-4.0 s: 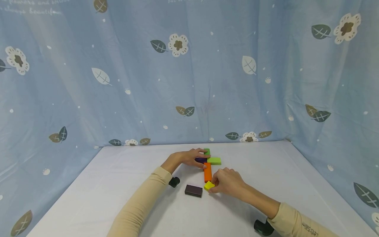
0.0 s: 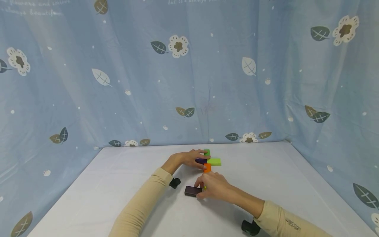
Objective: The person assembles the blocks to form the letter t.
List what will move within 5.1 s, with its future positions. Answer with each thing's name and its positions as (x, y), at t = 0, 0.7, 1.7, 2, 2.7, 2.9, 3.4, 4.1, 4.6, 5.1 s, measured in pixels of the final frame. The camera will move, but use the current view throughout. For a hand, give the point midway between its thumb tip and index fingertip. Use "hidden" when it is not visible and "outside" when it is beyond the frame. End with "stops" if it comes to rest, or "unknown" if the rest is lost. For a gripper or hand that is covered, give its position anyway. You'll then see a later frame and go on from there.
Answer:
dark brown rectangular block: (193, 192) (192, 191) (197, 189) (200, 188) (206, 186) (208, 185) (212, 185) (216, 185) (219, 185) (222, 185)
right hand: (195, 196) (194, 195) (198, 191) (202, 190) (208, 188) (210, 188) (214, 188) (219, 187) (221, 187) (224, 187)

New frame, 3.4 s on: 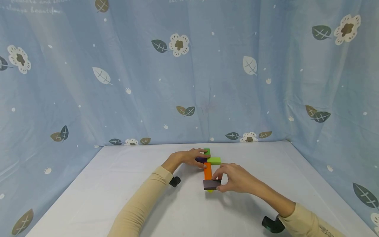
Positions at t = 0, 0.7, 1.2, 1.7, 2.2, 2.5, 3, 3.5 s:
dark brown rectangular block: (212, 184) (216, 184) (219, 184) (222, 184) stops
right hand: (214, 187) (219, 186) (221, 186) (224, 186) stops

